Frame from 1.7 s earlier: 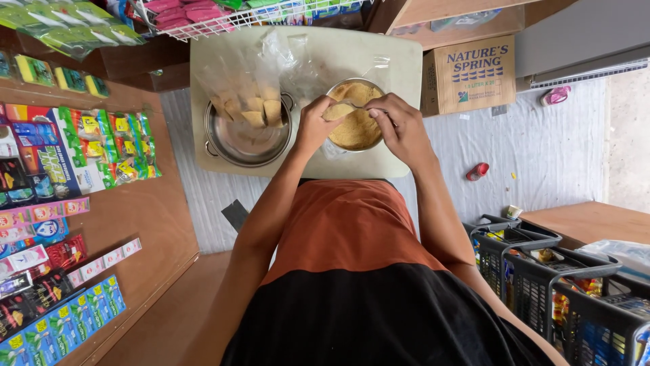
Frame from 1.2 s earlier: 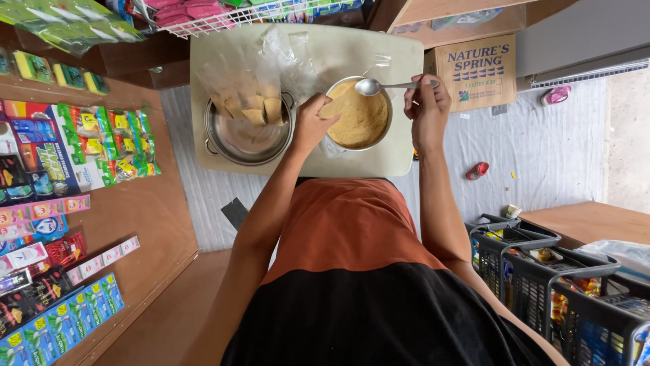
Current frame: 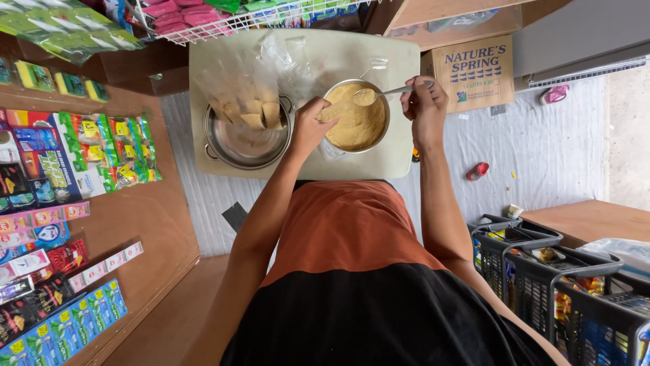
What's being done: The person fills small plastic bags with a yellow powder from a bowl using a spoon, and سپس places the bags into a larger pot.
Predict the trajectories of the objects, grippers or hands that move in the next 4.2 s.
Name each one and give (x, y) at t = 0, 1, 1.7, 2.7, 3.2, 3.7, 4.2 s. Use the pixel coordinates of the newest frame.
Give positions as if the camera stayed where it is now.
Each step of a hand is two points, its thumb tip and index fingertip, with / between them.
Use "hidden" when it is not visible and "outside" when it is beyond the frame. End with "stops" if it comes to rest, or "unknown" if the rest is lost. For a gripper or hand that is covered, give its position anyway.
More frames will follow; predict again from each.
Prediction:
metal spoon: (390, 91) (370, 100) (375, 99) (366, 113) (393, 87) (372, 96) (362, 104)
right hand: (421, 79)/(410, 84) (389, 88)/(382, 94) (396, 98)/(392, 97) (378, 103)/(372, 109) (428, 71)/(415, 79) (396, 81)/(386, 89) (371, 104)/(368, 102)

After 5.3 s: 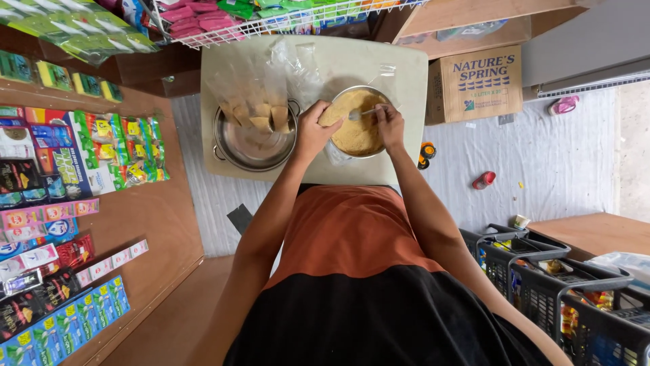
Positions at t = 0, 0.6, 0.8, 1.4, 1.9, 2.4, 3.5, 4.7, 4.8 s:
metal spoon: (367, 112) (375, 118) (378, 108) (387, 98) (367, 109) (373, 110) (399, 99) (366, 124) (366, 129)
left hand: (342, 117)/(333, 107) (340, 119)/(331, 108) (341, 119)/(332, 109) (346, 125)/(336, 112) (350, 123)/(341, 111) (354, 121)/(346, 109) (355, 121)/(343, 108) (347, 112)/(337, 102) (348, 113)/(337, 103)
right hand: (377, 105)/(375, 107) (384, 107)/(376, 111) (403, 99)/(393, 104) (415, 84)/(404, 90) (379, 103)/(374, 105) (383, 109)/(380, 107) (427, 91)/(415, 95) (373, 115)/(373, 117) (367, 121)/(365, 124)

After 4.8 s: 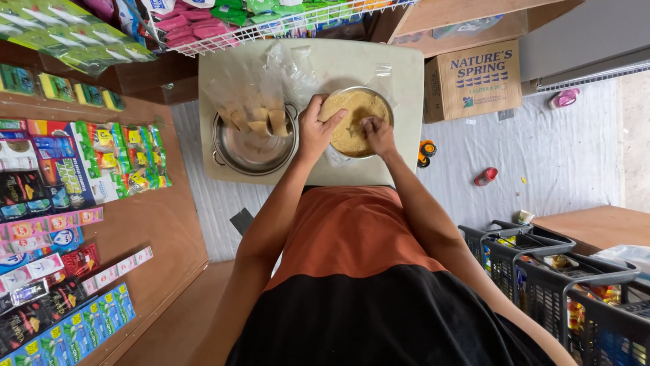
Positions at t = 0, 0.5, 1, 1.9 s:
metal spoon: (366, 126) (376, 116) (400, 95) (366, 111)
small plastic bag of yellow powder: (331, 108) (333, 110) (339, 116) (344, 117)
left hand: (346, 111)/(334, 101) (346, 114)/(334, 105) (352, 121)/(339, 110) (358, 121)/(347, 107)
right hand: (366, 118)/(365, 121) (395, 104)/(386, 109) (432, 78)/(420, 87) (376, 105)/(374, 104)

